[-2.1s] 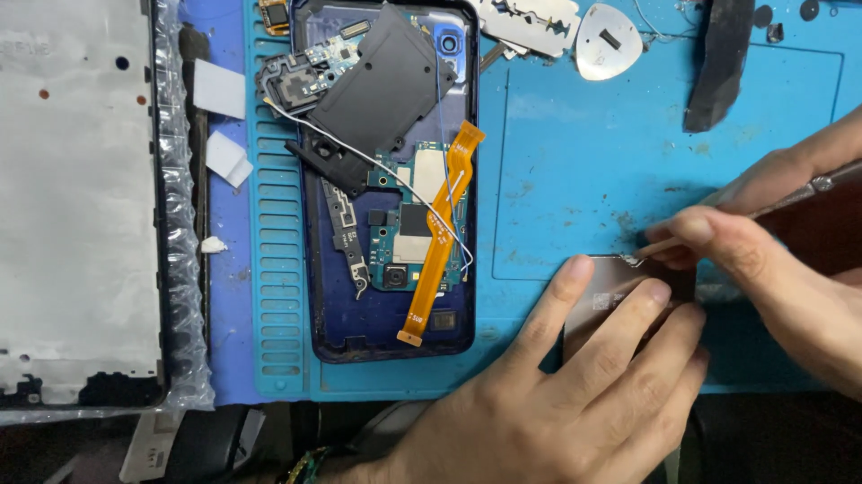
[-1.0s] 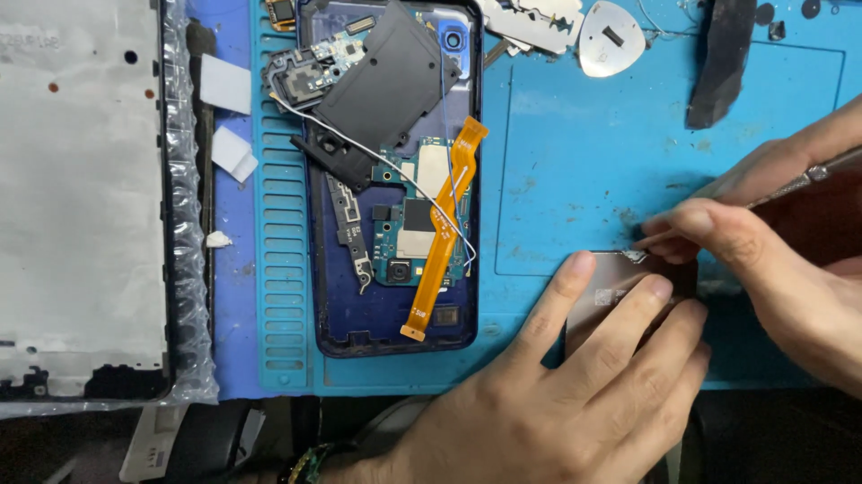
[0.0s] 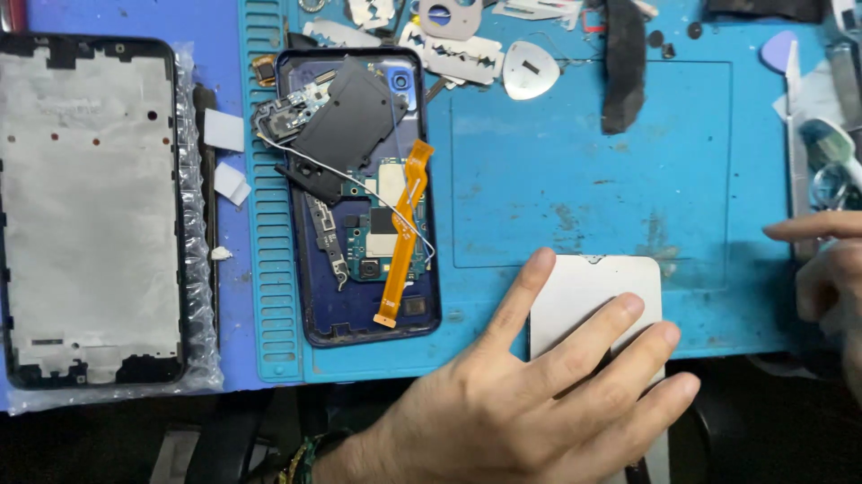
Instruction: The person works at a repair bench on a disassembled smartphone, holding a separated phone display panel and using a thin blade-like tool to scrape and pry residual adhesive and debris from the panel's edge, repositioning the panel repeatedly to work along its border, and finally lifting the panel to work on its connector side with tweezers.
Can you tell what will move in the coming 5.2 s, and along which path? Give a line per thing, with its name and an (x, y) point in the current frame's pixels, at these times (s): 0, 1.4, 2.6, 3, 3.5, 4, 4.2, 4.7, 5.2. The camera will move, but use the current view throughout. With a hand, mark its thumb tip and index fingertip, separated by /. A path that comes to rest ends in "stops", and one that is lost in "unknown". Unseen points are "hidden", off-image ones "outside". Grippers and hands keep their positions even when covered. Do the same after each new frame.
phone display panel: (598, 379) (645, 468) (627, 466) (634, 483) outside (614, 479) (615, 482) (608, 483) (616, 482)
green and white toothbrush: (838, 148) outside outside outside (831, 353) (815, 345) (857, 336) (848, 339) (856, 376)
left hand: (635, 392)/(685, 380) (714, 432)/(730, 235) (662, 447)/(769, 339) (664, 460)/(803, 367) (661, 477)/(724, 365) (653, 466)/(680, 355) (654, 465)/(710, 360) stops
right hand: (853, 231)/(781, 236) outside outside outside (806, 321)/(815, 307) (787, 301)/(779, 279) (829, 286)/(823, 275) (803, 285)/(791, 274) (794, 305)/(792, 283)

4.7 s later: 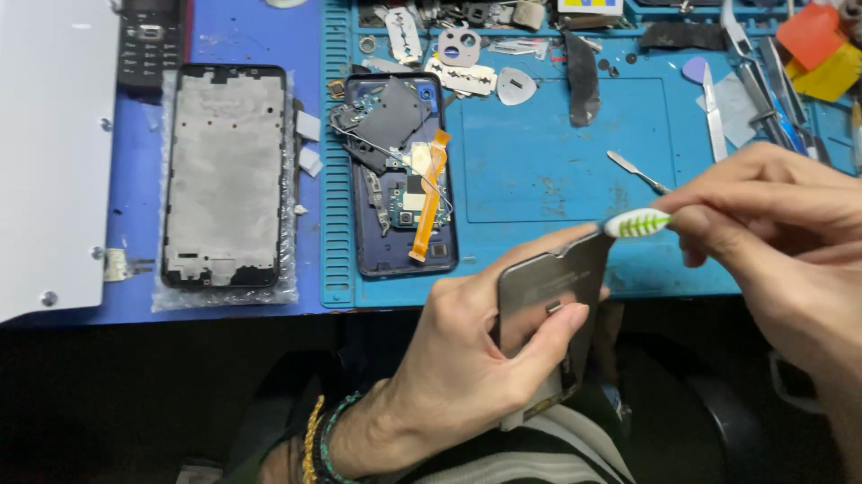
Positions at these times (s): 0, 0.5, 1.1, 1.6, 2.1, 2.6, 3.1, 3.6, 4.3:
phone display panel: (550, 327) (557, 330) (576, 370) (601, 345) (580, 373) (582, 375) (580, 388) stops
thin metal scraping tool: (660, 187) (660, 187) (660, 187) (682, 186) (667, 221) (651, 256) (669, 264) (666, 267) (653, 263)
green and white toothbrush: (671, 219) (663, 225) (769, 129) (714, 146) stops
left hand: (574, 317)/(591, 234) (579, 321)/(594, 240) (602, 339)/(600, 273) (594, 350)/(626, 299) (572, 361)/(610, 352) (559, 335)/(612, 363) (563, 355)/(573, 399) (559, 346)/(542, 399) (566, 357)/(561, 392)
right hand: (678, 219)/(668, 212) (673, 230)/(662, 212) (788, 140)/(784, 119) (685, 208)/(701, 200) unknown

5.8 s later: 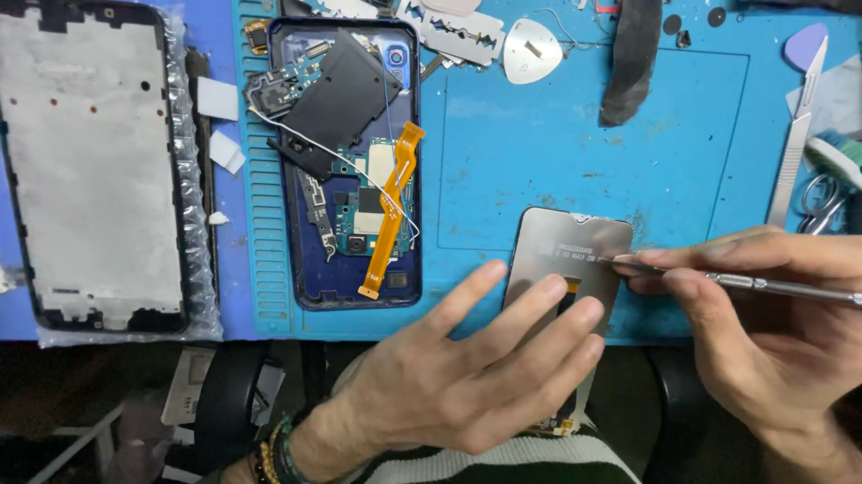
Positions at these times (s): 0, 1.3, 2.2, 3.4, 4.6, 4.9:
phone display panel: (559, 320) (545, 312) (538, 311) (533, 309) (649, 404) (625, 312)
thin metal scraping tool: (754, 284) (753, 266) (730, 248) (727, 240) (836, 313) outside
left hand: (565, 366)/(603, 349) (550, 347)/(576, 306) (547, 343)/(572, 303) (543, 344)/(568, 303) (632, 480)/(664, 475) (592, 352)/(609, 336)
right hand: (681, 280)/(737, 252) (669, 271)/(649, 259) (642, 243)/(634, 246) (644, 242)/(633, 227) (786, 307)/(707, 291) (850, 338)/(784, 301)

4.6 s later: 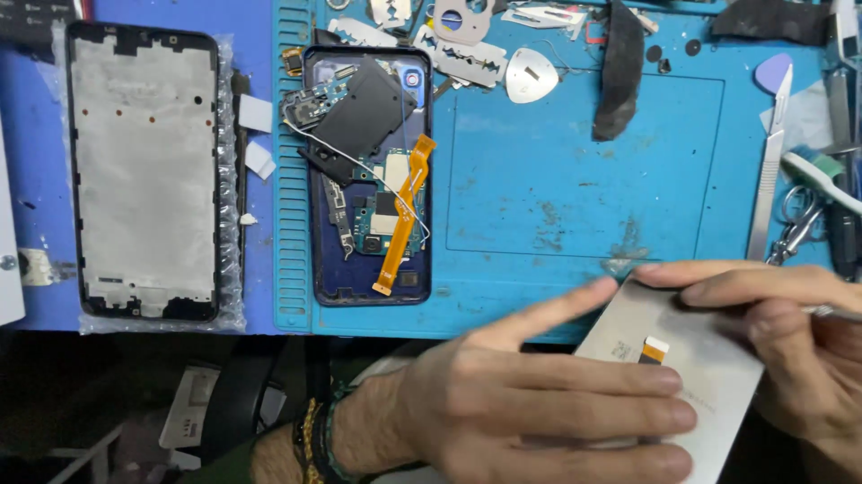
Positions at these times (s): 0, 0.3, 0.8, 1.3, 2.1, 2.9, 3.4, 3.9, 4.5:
phone display panel: (653, 397) (629, 310) (608, 281) (592, 270) (569, 275) (557, 280) (562, 278) stops
thin metal scraping tool: (824, 311) outside outside outside (814, 295) (798, 315) (795, 308) (793, 293) (785, 290)
left hand: (638, 464)/(668, 455) (599, 344)/(614, 328) (666, 352)/(707, 313) (643, 335)/(687, 284) (630, 313)/(670, 275) (640, 301)/(661, 273) (641, 296)/(661, 262) (639, 297)/(657, 271) (643, 299)/(658, 270)
right hand: (777, 305)/(705, 294) (838, 333)/(777, 302) (748, 324)/(721, 284) (821, 281)/(813, 260) (720, 262)/(765, 255) (707, 262)/(731, 263) (706, 263)/(727, 259) (713, 276)/(718, 258) (700, 270)/(713, 256)

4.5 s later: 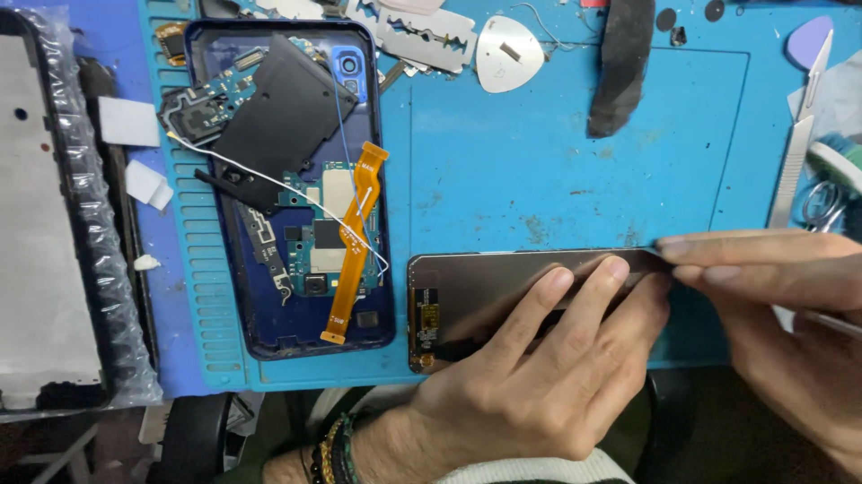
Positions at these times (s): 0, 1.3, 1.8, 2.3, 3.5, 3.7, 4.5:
thin metal scraping tool: (803, 313) (837, 290) (798, 300) (798, 294) (830, 301) (827, 302) (824, 312)
right hand: (698, 284)/(715, 270) (729, 268)/(732, 255) (686, 272)/(749, 256) (692, 262)/(745, 256) (703, 262)/(761, 262) (697, 266)/(760, 263) (714, 268)/(766, 268)

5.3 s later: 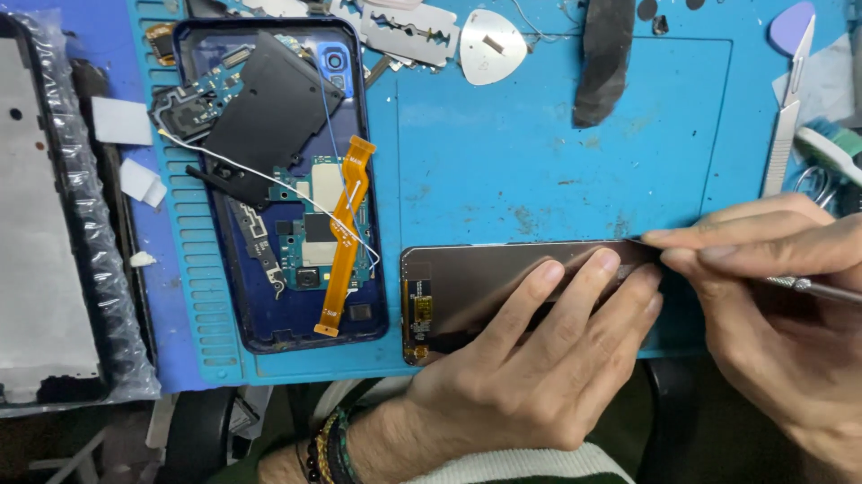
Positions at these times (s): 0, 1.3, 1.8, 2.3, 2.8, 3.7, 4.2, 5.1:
thin metal scraping tool: (789, 282) (792, 291) (791, 290) (793, 294) (790, 287) (832, 273) (827, 289) (826, 272)
right hand: (683, 249)/(721, 253) (687, 255)/(733, 255) (689, 256)/(742, 250) (689, 250)/(750, 256) (683, 244)/(738, 256) (716, 238)/(770, 237) (715, 261)/(742, 262) (711, 248)/(748, 240)

